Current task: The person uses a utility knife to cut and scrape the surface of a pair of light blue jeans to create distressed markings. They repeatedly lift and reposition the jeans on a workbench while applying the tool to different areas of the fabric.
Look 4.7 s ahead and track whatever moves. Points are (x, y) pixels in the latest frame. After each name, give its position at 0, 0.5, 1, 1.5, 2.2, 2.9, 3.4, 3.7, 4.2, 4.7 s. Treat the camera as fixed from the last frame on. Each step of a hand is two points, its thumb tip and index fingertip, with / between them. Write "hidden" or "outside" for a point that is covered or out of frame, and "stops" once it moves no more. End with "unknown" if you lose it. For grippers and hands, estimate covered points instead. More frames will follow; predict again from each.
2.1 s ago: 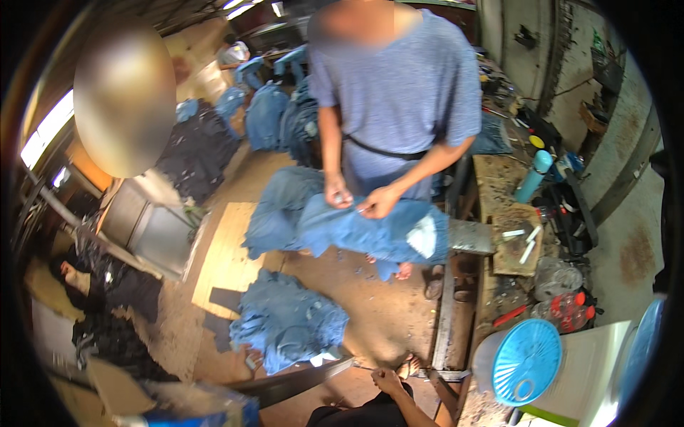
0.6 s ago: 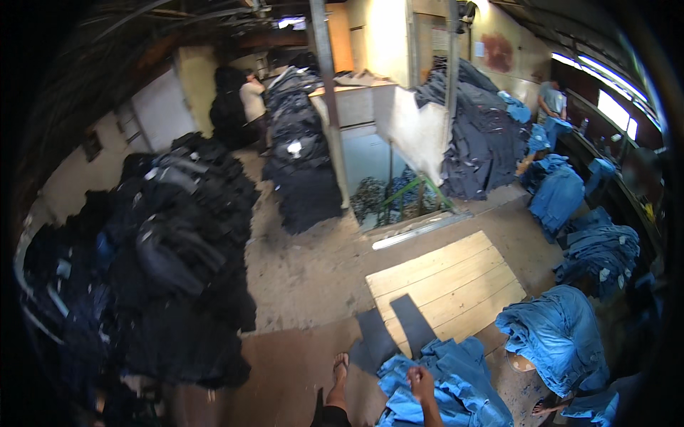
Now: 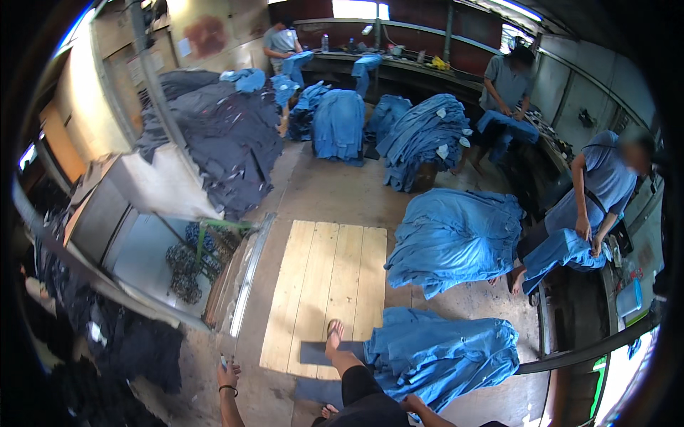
white utility knife: (223, 363) (279, 256) (323, 182) (389, 151) hidden hidden hidden (544, 139) (554, 129) (555, 128)
black and yellow pliers: hidden hidden hidden hidden (568, 160) (568, 160) (568, 165) (569, 156) (565, 135) (565, 126)
left hand: (231, 363)/(233, 363) (278, 305)/(279, 309) (327, 183)/(322, 186) (391, 153)/(385, 154) (442, 148)/(437, 150) (465, 159)/(460, 162) (501, 149)/(498, 152) (544, 138)/(543, 139) (556, 130)/(556, 131) (556, 127)/(557, 130)
right hand: (396, 404)/(401, 406) (403, 292)/(405, 295) (393, 250)/(394, 257) (414, 213)/(412, 220) (485, 178)/(484, 184) (560, 167)/(561, 169) (566, 171)/(567, 174) (567, 165)/(566, 169) (559, 144)/(562, 149) (559, 137)/(563, 140)

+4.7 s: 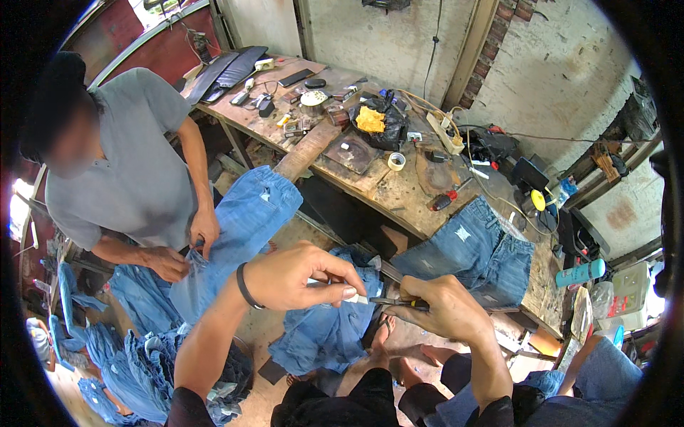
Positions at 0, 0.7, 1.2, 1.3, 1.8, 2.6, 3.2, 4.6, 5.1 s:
white utility knife: (346, 296) (351, 302) (346, 300) (347, 300) (365, 300) (421, 211) (424, 210) (274, 338) outside
black and yellow pliers: (406, 303) (404, 305) (395, 300) (395, 300) (388, 304) (425, 235) (422, 233) hidden outside
left hand: (351, 295)/(363, 292) (352, 302)/(367, 298) (346, 298)/(360, 296) (349, 299)/(362, 297) (368, 300)/(372, 299) (400, 222)/(419, 209) (405, 224)/(425, 215) (248, 352)/(222, 318) outside
right hand: (392, 314)/(410, 299) (395, 315)/(406, 301) (391, 312)/(401, 298) (390, 312)/(400, 297) (388, 309)/(403, 304) (424, 229)/(424, 245) (422, 229)/(422, 245) (299, 368)/(314, 366) outside

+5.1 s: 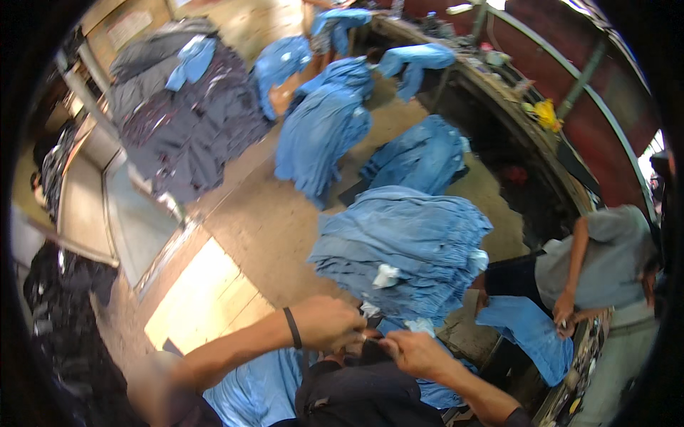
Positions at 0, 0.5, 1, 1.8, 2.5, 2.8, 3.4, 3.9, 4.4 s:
white utility knife: (431, 365) (266, 229) (268, 157) (295, 120) (407, 86) (414, 79) (407, 35) (424, 30) (462, 60)
black and yellow pliers: (381, 341) (300, 237) (287, 166) (299, 130) (406, 93) (409, 83) (400, 34) (416, 29) (451, 57)
left hand: (359, 342)/(355, 333) (273, 224)/(279, 229) (265, 144)/(272, 156) (295, 112)/(297, 120) (390, 66)/(393, 71) (408, 58)/(411, 63) (399, 29)/(402, 34) (421, 27)/(421, 30) (457, 51)/(462, 52)
right hand: (381, 346)/(384, 344) (305, 242)/(302, 236) (284, 168)/(288, 169) (299, 122)/(302, 139) (408, 89)/(407, 101) (412, 80)/(408, 89) (402, 32)/(397, 36) (417, 27)/(414, 31) (454, 55)/(447, 59)

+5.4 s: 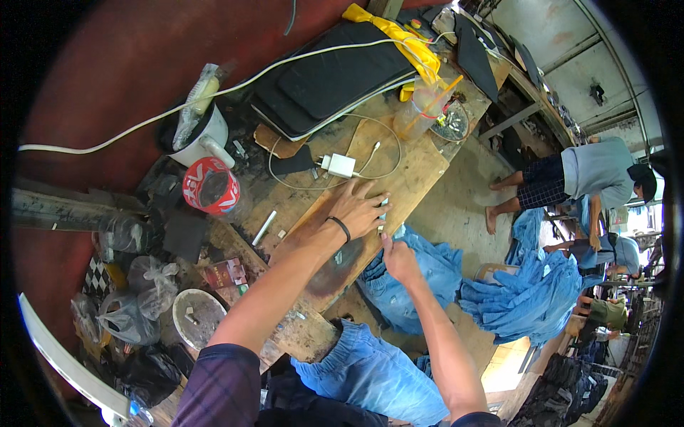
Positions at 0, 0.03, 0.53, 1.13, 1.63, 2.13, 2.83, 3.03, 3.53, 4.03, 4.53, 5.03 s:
white utility knife: (383, 212) (383, 213) (383, 213) (387, 216) (242, 356) (222, 415) (214, 400) (210, 390) (220, 398) (285, 415) (300, 405) (302, 403)
black and yellow pliers: (385, 238) (385, 238) (384, 239) (389, 315) (287, 344) (240, 342) (246, 337) (253, 335) (270, 382) (320, 425) (337, 413) (349, 424)
left hand: (381, 222)/(388, 205) (381, 222)/(388, 205) (381, 218)/(390, 205) (377, 216)/(379, 211) (246, 360)/(241, 343) (219, 421)/(231, 414) (207, 403)/(229, 406) (205, 393)/(224, 395) (217, 401)/(228, 401) (295, 418)/(286, 417) (310, 409)/(297, 408) (312, 408)/(304, 407)
right hand: (382, 241)/(385, 244) (381, 242)/(385, 243) (379, 238)/(385, 245) (383, 312)/(386, 323) (280, 347)/(293, 343) (228, 338)/(239, 334) (235, 333)/(245, 329) (241, 331)/(253, 329) (259, 387)/(263, 379) outside/(322, 426) (338, 422)/(338, 414) (340, 425)/(346, 415)

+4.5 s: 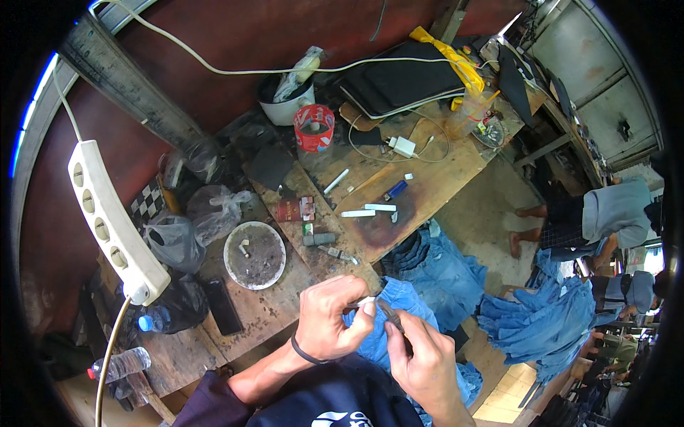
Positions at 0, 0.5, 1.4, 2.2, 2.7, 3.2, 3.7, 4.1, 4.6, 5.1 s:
white utility knife: (361, 304) (364, 301) (387, 318) (400, 373) (419, 353) (423, 339) (416, 318) (421, 318) (426, 302) (416, 312)
black and yellow pliers: (393, 319) (407, 324) (424, 326) (432, 376) (451, 359) (458, 347) stops
left hand: (371, 308)/(357, 310) (375, 305)/(363, 309) (386, 327)/(381, 312) (391, 383)/(379, 367) (414, 363)/(400, 352) (417, 347)/(409, 341) (415, 311)/(396, 335) (423, 320)/(397, 338) (430, 303)/(420, 328) (424, 317)/(395, 325)
right hand: (392, 330)/(394, 320) (398, 326)/(407, 312) (418, 337)/(437, 327) (426, 383)/(450, 375) (443, 370)/(465, 362) (462, 353)/(468, 335) (451, 344)/(459, 337) (448, 343)/(454, 335) (445, 347)/(455, 338) (442, 348)/(453, 340)

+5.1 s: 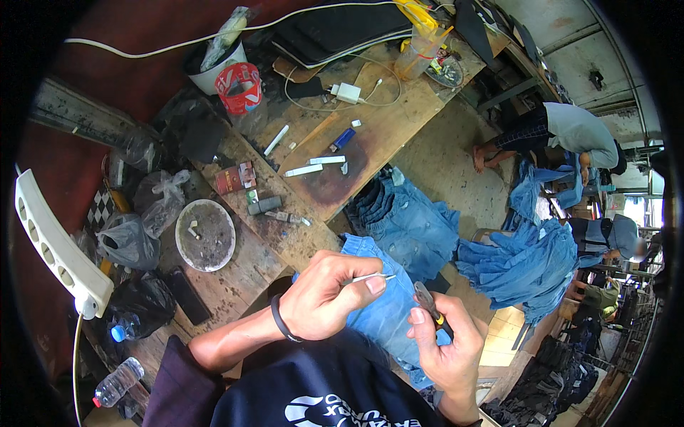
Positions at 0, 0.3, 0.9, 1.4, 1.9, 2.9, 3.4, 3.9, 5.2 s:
white utility knife: (369, 278) (371, 284) (369, 282) (373, 285) (363, 284) (313, 228) (324, 214) (319, 219) (431, 353)
black and yellow pliers: (431, 307) (423, 311) (411, 309) (431, 303) (398, 309) (396, 120) (395, 143) (405, 122) (486, 194)
left hand: (378, 283)/(348, 294) (385, 291)/(355, 298) (378, 290)/(349, 293) (372, 286)/(342, 297) (371, 288)/(344, 296) (306, 210)/(312, 250) (335, 217)/(324, 210) (320, 220)/(322, 215) (431, 374)/(437, 362)
right hand: (409, 315)/(421, 304) (404, 318)/(414, 305) (403, 314)/(406, 298) (413, 310)/(424, 293) (384, 311)/(393, 299) (396, 123)/(396, 115) (389, 142)/(390, 143) (406, 127)/(408, 119) (425, 357)/(421, 352)

